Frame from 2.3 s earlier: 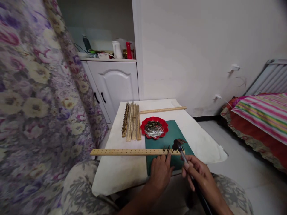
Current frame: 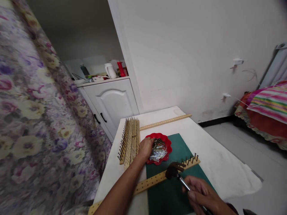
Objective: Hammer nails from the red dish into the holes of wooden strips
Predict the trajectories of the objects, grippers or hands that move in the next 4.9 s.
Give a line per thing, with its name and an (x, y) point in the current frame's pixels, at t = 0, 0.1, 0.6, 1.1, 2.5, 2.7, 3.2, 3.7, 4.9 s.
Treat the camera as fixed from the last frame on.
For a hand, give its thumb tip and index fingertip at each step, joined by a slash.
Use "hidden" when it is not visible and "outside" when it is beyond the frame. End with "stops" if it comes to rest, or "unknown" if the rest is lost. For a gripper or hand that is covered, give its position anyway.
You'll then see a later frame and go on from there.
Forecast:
claw hammer with black grip: (188, 188) (190, 189) (213, 188) (220, 190) (214, 190) (212, 189) (193, 185) (189, 185) (203, 182)
metal nail: hidden hidden (155, 151) (182, 174) (174, 167) (174, 166) (173, 166) (172, 166) (176, 168)
left hand: (152, 143)/(154, 146) (152, 144)/(154, 146) (158, 150)/(158, 151) (183, 175)/(184, 176) (172, 166)/(174, 167) (173, 166)/(174, 167) (173, 166)/(174, 168) (172, 167)/(173, 171) (164, 157)/(166, 158)
right hand: (188, 192)/(185, 194) (190, 192)/(187, 194) (209, 182)/(204, 183) (211, 183)/(208, 179) (205, 180)/(204, 180) (203, 180)/(203, 180) (187, 178)/(183, 177) (184, 177)/(180, 178) (199, 173)/(195, 173)

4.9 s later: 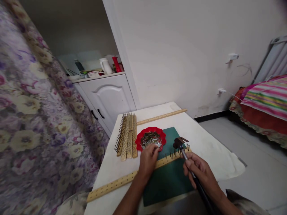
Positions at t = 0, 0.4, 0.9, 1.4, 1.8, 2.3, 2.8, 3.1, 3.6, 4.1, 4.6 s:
claw hammer with black grip: (190, 167) (187, 165) (189, 166) (193, 170) (196, 172) (192, 175) (194, 175) (193, 174) (190, 173) (182, 173) (185, 173)
metal nail: hidden hidden hidden (155, 139) (182, 168) (183, 178) (165, 158) stops
left hand: (157, 148)/(159, 149) (148, 135)/(150, 136) (149, 134)/(150, 135) (154, 138)/(153, 137) (181, 166)/(178, 166) (181, 181)/(184, 183) (166, 159)/(166, 161) (167, 157)/(168, 160) (167, 159)/(169, 162) (167, 160)/(168, 165) (166, 160)/(168, 164)
right hand: (186, 159)/(183, 160) (184, 159)/(182, 161) (185, 160)/(183, 161) (186, 164)/(185, 160) (187, 166)/(187, 161) (183, 170)/(185, 166) (184, 168)/(186, 165) (183, 169)/(186, 166) (182, 169)/(183, 167) (177, 168)/(177, 170) (180, 168)/(178, 168)

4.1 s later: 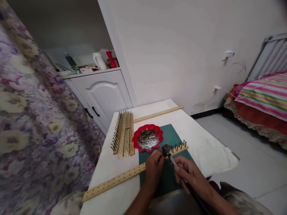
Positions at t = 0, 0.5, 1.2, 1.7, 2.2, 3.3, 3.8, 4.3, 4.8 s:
claw hammer with black grip: (178, 170) (181, 169) (185, 165) (184, 164) (187, 159) (184, 159) (185, 160) (186, 162) (185, 163)
metal nail: hidden hidden hidden hidden hidden hidden (151, 133) (177, 160) (177, 163)
left hand: (163, 157)/(165, 161) (163, 157)/(165, 161) (160, 161)/(162, 157) (157, 162)/(160, 159) (145, 134)/(148, 135) (146, 131)/(147, 132) (149, 135)/(151, 135) (172, 162)/(174, 162) (171, 161)/(171, 160)
right hand: (174, 165)/(173, 167) (177, 164)/(175, 165) (180, 160)/(178, 160) (181, 161)/(179, 161) (184, 156)/(182, 156) (181, 155)/(179, 156) (179, 156)/(178, 153) (178, 156)/(179, 154) (177, 160)/(178, 155)

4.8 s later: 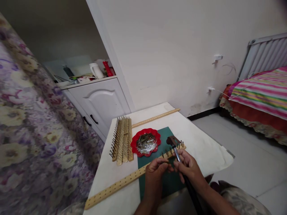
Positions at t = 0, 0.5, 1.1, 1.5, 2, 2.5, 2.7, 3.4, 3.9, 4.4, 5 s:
claw hammer with black grip: (181, 165) (182, 165) (179, 166) (169, 167) (168, 167) (176, 163) (175, 164) (175, 163) (176, 167) (176, 168) (180, 166)
metal nail: (170, 164) (157, 158) (158, 156) (157, 156) (156, 157) (157, 158) (157, 158) (157, 158) hidden hidden hidden
metal nail: hidden hidden hidden hidden hidden hidden hidden hidden (155, 162) (164, 166) (156, 158)
left hand: (168, 164)/(168, 162) (155, 158)/(157, 159) (158, 157)/(160, 158) (158, 158)/(159, 162) (158, 159)/(159, 163) (149, 156)/(151, 156) (140, 147)/(143, 147) (138, 145)/(139, 146) (156, 163)/(156, 162) (165, 165)/(164, 166) (157, 159)/(159, 162)
right hand: (172, 162)/(174, 157) (175, 160)/(176, 157) (172, 163)/(172, 161) (163, 164)/(162, 164) (163, 164)/(162, 165) (171, 159)/(171, 159) (170, 160)/(170, 160) (170, 160)/(169, 160) (167, 163)/(168, 158) (166, 166)/(168, 160) (172, 160)/(172, 157)

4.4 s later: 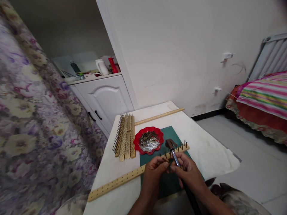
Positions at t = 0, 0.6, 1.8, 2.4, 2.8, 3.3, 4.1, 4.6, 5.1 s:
claw hammer with black grip: (180, 168) (183, 166) (173, 168) (183, 166) (185, 163) (183, 163) (179, 162) (182, 165) (183, 165)
metal nail: (169, 165) (160, 156) (159, 157) (164, 155) stops
metal nail: hidden hidden hidden hidden hidden hidden hidden (153, 156) (158, 155)
left hand: (169, 164)/(167, 165) (160, 158)/(161, 160) (161, 160)/(163, 163) (152, 168)/(155, 164) (155, 166)/(158, 162) (144, 141)/(146, 141) (143, 138)/(144, 138) (151, 153)/(151, 154) (158, 154)/(159, 154)
right hand: (169, 166)/(171, 160) (175, 160)/(176, 156) (168, 168)/(168, 169) (177, 161)/(177, 161) (180, 159)/(179, 158) (178, 159)/(178, 159) (174, 159)/(174, 159) (176, 160)/(176, 160) (177, 160)/(176, 159)

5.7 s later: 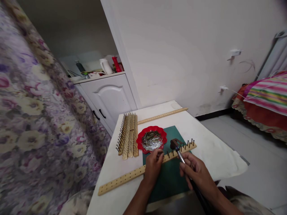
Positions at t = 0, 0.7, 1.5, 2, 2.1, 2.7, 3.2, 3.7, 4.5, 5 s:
claw hammer with black grip: (186, 166) (174, 166) (188, 161) (189, 162) (189, 161) (185, 159) (185, 160) (186, 163) (182, 168) (187, 165)
metal nail: hidden hidden hidden hidden hidden hidden hidden (164, 154) (171, 164) (163, 154)
left hand: (163, 155)/(164, 154) (162, 156)/(164, 157) (159, 164)/(160, 159) (157, 165)/(160, 161) (157, 162)/(159, 159) (149, 132)/(149, 133) (148, 132)/(148, 133) (159, 153)/(160, 154) (171, 167)/(171, 167) (164, 156)/(164, 157)
right hand: (179, 161)/(179, 160) (169, 163)/(167, 162) (183, 156)/(182, 155) (183, 158)/(183, 158) (184, 157)/(183, 158) (180, 156)/(180, 157) (179, 156)/(179, 156) (177, 160)/(178, 152) (172, 167)/(173, 158) (178, 158)/(179, 154)

